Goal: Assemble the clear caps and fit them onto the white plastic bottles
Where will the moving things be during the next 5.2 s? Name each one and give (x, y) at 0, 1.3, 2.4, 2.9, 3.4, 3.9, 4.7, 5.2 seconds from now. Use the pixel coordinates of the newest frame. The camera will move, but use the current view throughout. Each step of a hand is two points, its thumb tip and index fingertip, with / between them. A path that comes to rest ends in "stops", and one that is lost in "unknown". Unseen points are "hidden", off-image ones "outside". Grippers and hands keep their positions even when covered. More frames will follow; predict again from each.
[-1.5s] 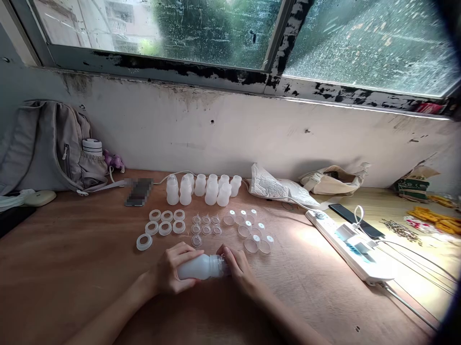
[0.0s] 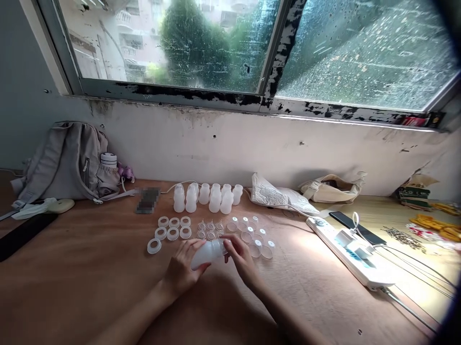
white plastic bottle: (206, 254) (203, 199) stops
clear bottle cap: (224, 247) (204, 186) stops
white screw ring: (154, 246) (154, 246) hidden (177, 246) (199, 252) (202, 254) (206, 259) (205, 261)
clear silicone nipple: (202, 244) (202, 244) (202, 244) (202, 245) (207, 250) (208, 253) (207, 256) (206, 257)
left hand: (207, 261)/(206, 240) (178, 235)/(182, 232) (166, 246)/(164, 238) (181, 247)/(183, 243) (203, 258)/(204, 243) (204, 260)/(207, 245) (204, 256)/(207, 251) (206, 255)/(205, 258)
right hand: (226, 240)/(221, 239) (203, 191)/(202, 185) (213, 245)/(210, 241) (208, 252)/(203, 239) (214, 251)/(209, 250) (213, 256)/(209, 254) (210, 254)/(206, 251) (208, 255)/(205, 256)

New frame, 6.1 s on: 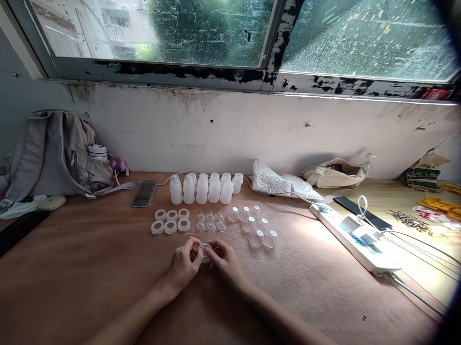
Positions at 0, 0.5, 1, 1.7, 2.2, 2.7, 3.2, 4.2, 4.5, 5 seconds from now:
clear silicone nipple: (205, 251) (204, 249) (203, 248) (205, 254) (205, 254) (206, 254) (205, 254) (203, 250) (203, 250) (203, 241)
left hand: (202, 250)/(203, 250) (203, 252)/(201, 255) (199, 247)/(204, 241) (203, 253)/(201, 257) (204, 254)/(201, 258) (204, 250)/(204, 252) (205, 252)/(201, 256) (203, 254)/(201, 252) (201, 254)/(200, 253) (207, 255)/(203, 243)

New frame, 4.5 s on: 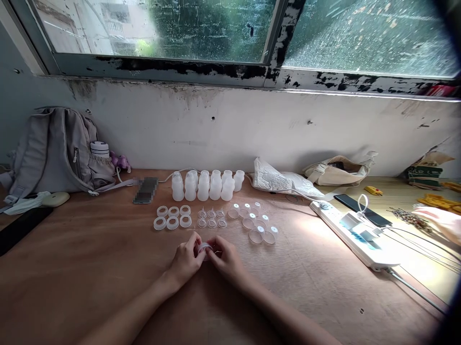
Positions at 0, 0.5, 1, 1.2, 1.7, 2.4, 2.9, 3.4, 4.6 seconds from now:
white plastic bottle: (215, 189) (215, 189) (215, 189) (215, 189) (216, 189) (217, 236) (210, 239) (214, 239) (212, 234)
white screw ring: (205, 248) (205, 244) (199, 239) (196, 235) (195, 234) (195, 230) (194, 233) (200, 235) (193, 231)
clear silicone nipple: (205, 245) (205, 236) (200, 237) (197, 234) (195, 233) (191, 230) (189, 230) (192, 232) (186, 229)
left hand: (203, 249)/(202, 248) (209, 250)/(204, 238) (200, 242)/(204, 234) (196, 239)/(200, 232) (196, 237)/(196, 229) (191, 228)/(193, 227) (195, 232)/(195, 228) (197, 235)/(196, 231) (192, 229)/(193, 221)
right hand: (208, 249)/(206, 249) (211, 245)/(206, 239) (218, 205)/(214, 197) (220, 188)/(218, 178) (223, 186)/(222, 187) (212, 243)/(215, 222) (214, 247)/(210, 224) (220, 247)/(213, 227) (218, 245)/(217, 226)

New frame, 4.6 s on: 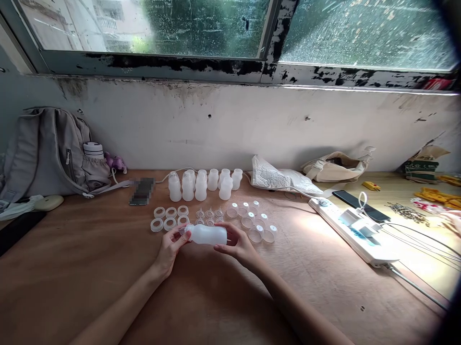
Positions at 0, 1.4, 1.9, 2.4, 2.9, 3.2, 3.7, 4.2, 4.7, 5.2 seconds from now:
white plastic bottle: (210, 235) (212, 240) (212, 247) (210, 240) (186, 243) (182, 246) (184, 246) (194, 246) (199, 248) (197, 254)
white screw ring: (190, 233) (191, 236) (193, 241) (191, 231) (182, 219) (182, 221) (186, 222) (204, 237) (214, 241) (211, 250)
clear silicone nipple: (183, 231) (184, 234) (186, 239) (184, 228) (181, 211) (182, 213) (187, 215) (208, 234) (219, 237) hidden
clear bottle cap: (256, 234) (256, 234) (256, 234) (256, 234) (256, 234) (256, 234) (255, 234) (238, 225) (222, 237) (218, 250)
left hand: (189, 231)/(190, 223) (192, 235)/(194, 226) (196, 244)/(197, 231) (194, 239)/(193, 222) (178, 222)/(193, 221) (178, 224)/(193, 223) (181, 225)/(196, 225) (201, 253)/(199, 233) (206, 262)/(200, 234) (205, 266)/(204, 240)
right hand: (216, 247)/(215, 226) (212, 247)/(214, 232) (217, 238)/(213, 245) (215, 241)/(212, 238) (222, 234)/(218, 234) (253, 224)/(253, 222) (259, 232)/(256, 227) (244, 220)/(243, 223) (225, 229)/(229, 241) (218, 238)/(220, 250)

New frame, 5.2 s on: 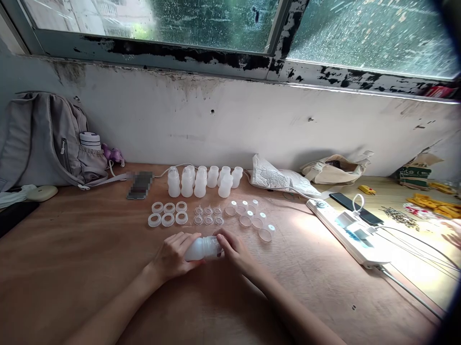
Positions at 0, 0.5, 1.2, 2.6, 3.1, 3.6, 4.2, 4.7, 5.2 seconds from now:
white plastic bottle: (195, 250) (198, 262) (200, 252) (213, 185) stops
white screw ring: (210, 246) (212, 259) (211, 248) hidden hidden (214, 172) stops
clear bottle cap: (217, 247) (219, 259) (218, 247) (214, 171) stops
left hand: (203, 262)/(203, 236) (204, 268)/(206, 248) (205, 259)/(206, 238) (190, 234)/(195, 227) (200, 226)/(205, 212) (193, 228)/(196, 226) (187, 220)/(184, 208) (187, 222)/(185, 209) (188, 224)/(187, 212)
right hand: (218, 235)/(218, 247) (222, 243)/(218, 258) (219, 233)/(219, 247) (213, 176)/(214, 169) (219, 176)/(216, 166) (231, 207)/(226, 203) (222, 233)/(216, 229) (207, 224)/(206, 230) (201, 222)/(201, 221)

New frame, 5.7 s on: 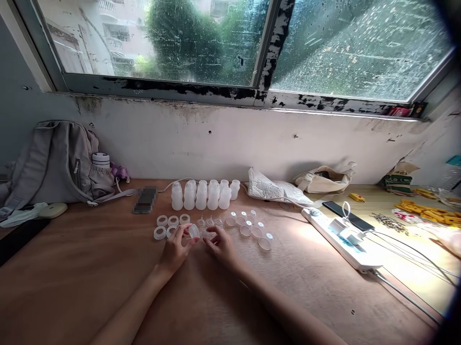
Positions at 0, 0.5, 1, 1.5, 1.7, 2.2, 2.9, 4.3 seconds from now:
white screw ring: (193, 232) (207, 244) (209, 246) (210, 247) (210, 245) (209, 249) (208, 244) (208, 244)
clear silicone nipple: (206, 235) (216, 242) (212, 244) (210, 247) (209, 243) (208, 248) (207, 243) (207, 243)
left hand: (196, 238)/(192, 225) (210, 251)/(206, 237) (210, 254)/(208, 241) (212, 254)/(212, 241) (207, 246)/(209, 244) (207, 250)/(208, 253) (206, 250)/(209, 241) (208, 248)/(208, 241)
right hand: (206, 238)/(206, 232) (218, 245)/(214, 237) (215, 245)/(214, 239) (212, 244)/(210, 245) (212, 245)/(209, 244) (210, 249)/(209, 251) (211, 244)/(211, 243) (210, 246)/(209, 244)

